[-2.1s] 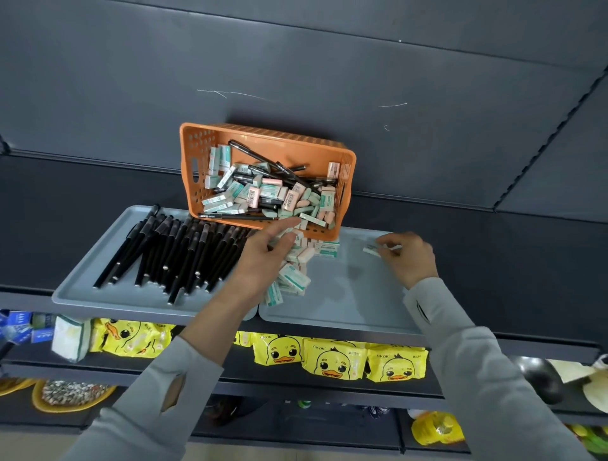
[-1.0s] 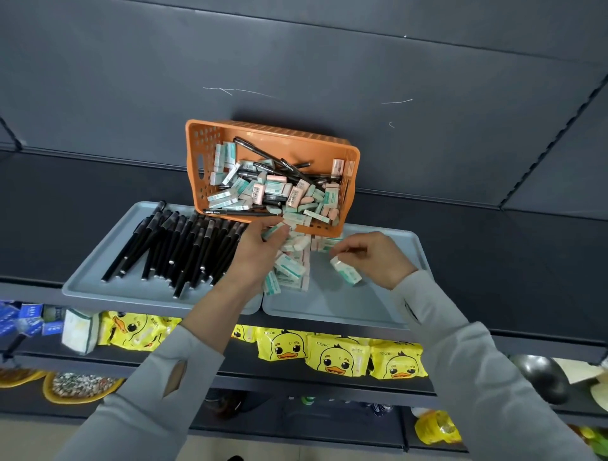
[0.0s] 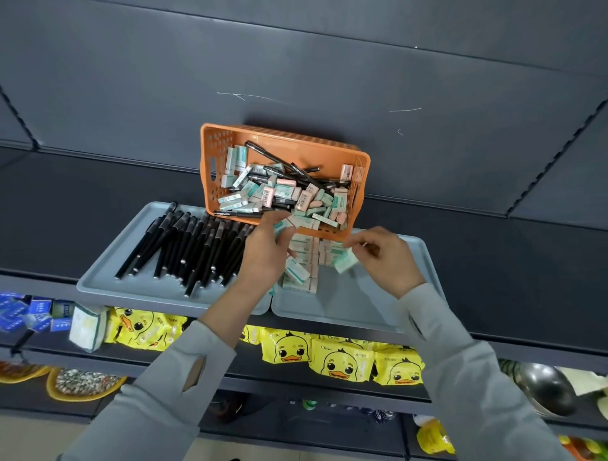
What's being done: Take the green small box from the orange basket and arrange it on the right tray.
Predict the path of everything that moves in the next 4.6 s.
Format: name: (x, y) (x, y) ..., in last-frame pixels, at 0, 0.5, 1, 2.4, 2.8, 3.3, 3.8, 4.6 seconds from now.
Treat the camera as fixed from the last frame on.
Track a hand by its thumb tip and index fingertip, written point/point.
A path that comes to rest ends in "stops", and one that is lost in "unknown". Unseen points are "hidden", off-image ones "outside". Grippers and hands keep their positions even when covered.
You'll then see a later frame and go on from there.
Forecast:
handful of green eraser boxes: (291, 249) (292, 252) (278, 217) (301, 300) stops
green and white eraser box: (346, 259) (334, 273) (332, 271) (345, 299) (336, 303) stops
left hand: (289, 224)/(285, 212) (288, 228)/(284, 216) (282, 212)/(279, 203) (298, 312)/(305, 286) (291, 307)/(301, 291) (264, 236)/(270, 215) (309, 209)/(303, 184) (306, 199)/(300, 193)
right hand: (356, 246)/(344, 245) (338, 280)/(336, 270) (341, 272)/(337, 264) (356, 300)/(351, 291) (334, 311)/(331, 300) (321, 224)/(309, 206) (327, 206)/(318, 186) (336, 210)/(322, 190)

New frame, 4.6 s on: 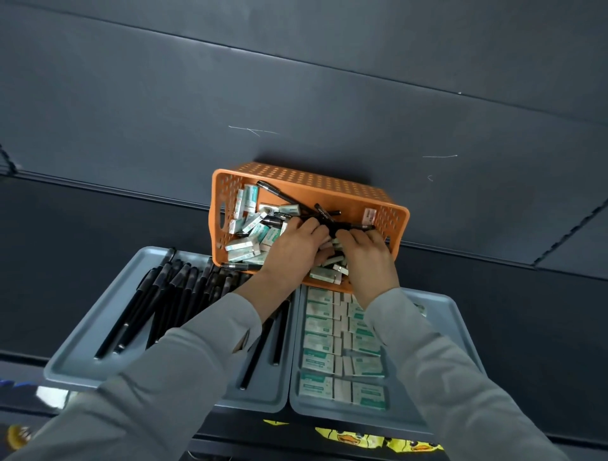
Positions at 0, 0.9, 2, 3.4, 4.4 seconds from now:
small green eraser box: hidden (313, 221) (328, 253) (416, 343) (415, 305)
small pink eraser box: hidden (278, 213) (305, 252) (353, 305) (355, 315)
left hand: (324, 249)/(318, 242) (284, 213)/(285, 215) (329, 255)/(326, 239) (373, 308)/(378, 297) (371, 325)/(382, 309)
right hand: (358, 264)/(343, 241) (318, 226)/(321, 214) (344, 252)/(342, 250) (446, 317)/(438, 318) (417, 310)/(420, 305)

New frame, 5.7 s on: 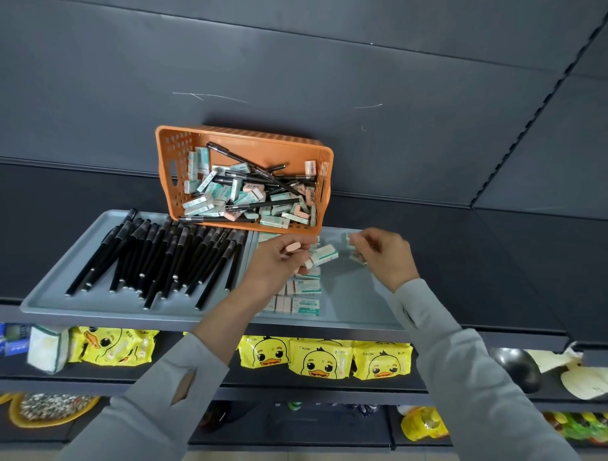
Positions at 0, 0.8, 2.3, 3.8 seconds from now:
small green eraser box: (352, 240) hidden (363, 247) (363, 247)
small pink eraser box: (293, 247) (241, 239) (245, 231) (340, 238)
small pink eraser box: hidden hidden (212, 223) (286, 230)
small pink eraser box: hidden hidden (226, 241) (282, 263)
left hand: (306, 254)/(315, 241) (258, 251)/(264, 236) (229, 224)/(238, 216) (282, 237)/(290, 235)
right hand: (353, 237)/(353, 245) (339, 239)/(337, 236) (262, 226)/(258, 227) (342, 241)/(339, 237)

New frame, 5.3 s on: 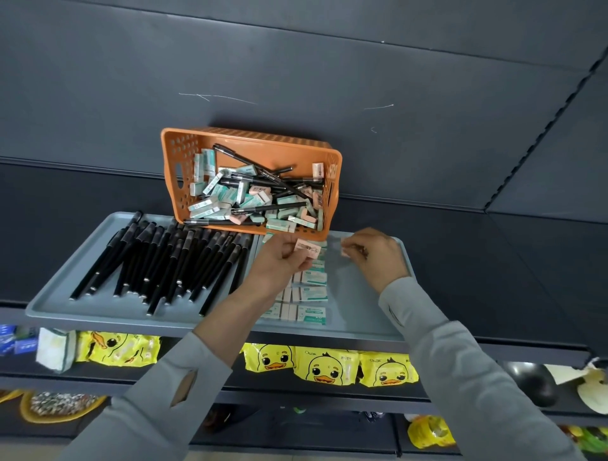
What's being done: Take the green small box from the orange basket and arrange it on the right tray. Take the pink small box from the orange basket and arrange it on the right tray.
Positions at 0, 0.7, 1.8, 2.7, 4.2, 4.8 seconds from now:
small green eraser box: hidden hidden (382, 268) (375, 252) hidden (395, 262)
small pink eraser box: (308, 249) (352, 256) (348, 260) stops
bunch of black pens: hidden hidden hidden hidden (226, 195) (214, 209)
bunch of black pens: hidden hidden hidden hidden (272, 167) (281, 200)
left hand: (303, 253)/(305, 243) (308, 270)/(316, 258) (307, 271)/(315, 259) (308, 270)/(315, 257) (203, 170)/(214, 172) (216, 181)/(231, 190)
right hand: (350, 248)/(345, 247) (353, 266)/(341, 251) (387, 274)/(383, 266) (375, 255)/(369, 244) (277, 171)/(284, 173) (270, 199)/(264, 206)

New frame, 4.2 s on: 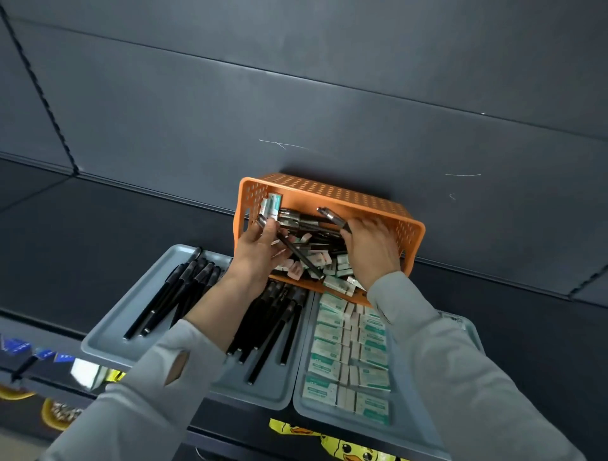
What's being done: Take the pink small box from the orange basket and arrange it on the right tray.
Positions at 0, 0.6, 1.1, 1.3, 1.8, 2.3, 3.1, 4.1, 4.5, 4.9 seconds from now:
bunch of black pens: (290, 247) (280, 266) (237, 310) (177, 283) (175, 293) (185, 291) hidden hidden hidden hidden
bunch of black pens: (340, 222) (351, 265) (302, 283) (255, 304) (253, 276) (258, 271) hidden hidden hidden hidden
bunch of black pens: hidden hidden hidden hidden hidden hidden (307, 229) (275, 228) (262, 231) (266, 222)
bunch of black pens: hidden hidden hidden hidden hidden hidden (338, 227) (348, 231) (330, 238) (324, 215)
left hand: (273, 220)/(282, 222) (288, 238)/(300, 248) (245, 280)/(257, 279) (176, 266)/(181, 254) (179, 284)/(175, 267) (187, 289)/(183, 264) (305, 231)/(309, 220) (273, 235)/(269, 231) (260, 243)/(265, 240) (272, 234)/(279, 230)
right hand: (346, 229)/(350, 230) (339, 263)/(330, 268) (294, 288)/(287, 281) (277, 302)/(248, 286) (249, 285)/(254, 293) (253, 274)/(260, 266) (359, 242)/(353, 227) (355, 246)/(358, 239) (321, 246)/(332, 235) (344, 229)/(345, 214)

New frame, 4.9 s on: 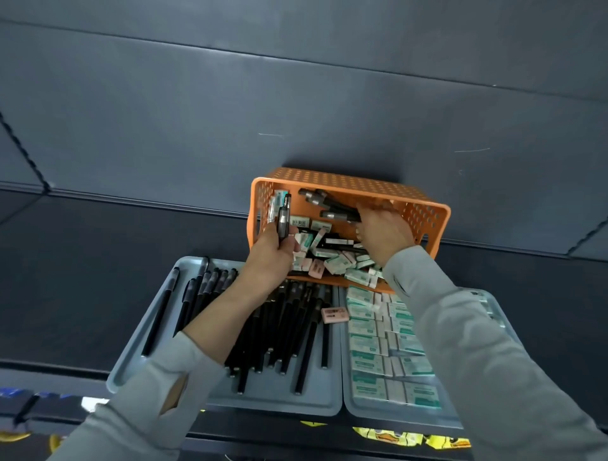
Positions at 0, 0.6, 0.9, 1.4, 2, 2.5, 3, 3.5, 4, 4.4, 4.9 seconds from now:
bunch of black pens: (283, 223) (295, 245) (289, 266) (225, 268) (217, 304) (215, 309) (221, 315) (221, 315) hidden hidden hidden
bunch of black pens: (340, 207) (315, 230) (312, 279) (264, 301) (188, 353) (201, 362) (201, 362) (201, 362) (201, 362) (201, 362) hidden
small pink eraser box: (334, 315) (334, 315) (334, 315) (334, 315) (334, 315) (334, 315) (334, 315) (334, 315) (336, 310) (337, 306) (336, 278)
black pen: hidden hidden hidden (340, 270) (340, 270) (340, 270) (340, 270) (349, 248) (298, 321) (310, 342) (310, 342)
left hand: (288, 234)/(294, 229) (316, 239)/(320, 239) (310, 245)/(318, 253) (236, 245)/(250, 254) (234, 286)/(200, 257) (213, 296)/(210, 275) (209, 311)/(215, 283) (252, 314)/(245, 281) (250, 328)/(269, 298) (265, 317)/(283, 310) (317, 279)/(318, 269)
right hand: (360, 219)/(357, 203) (332, 246)/(329, 234) (318, 265)/(310, 289) (300, 274)/(296, 304) (238, 306)/(258, 292) (295, 277)/(292, 266) (280, 275)/(288, 263) (374, 269)/(369, 256) (314, 313)/(293, 306) (340, 313)/(335, 301) (329, 292)/(347, 265)

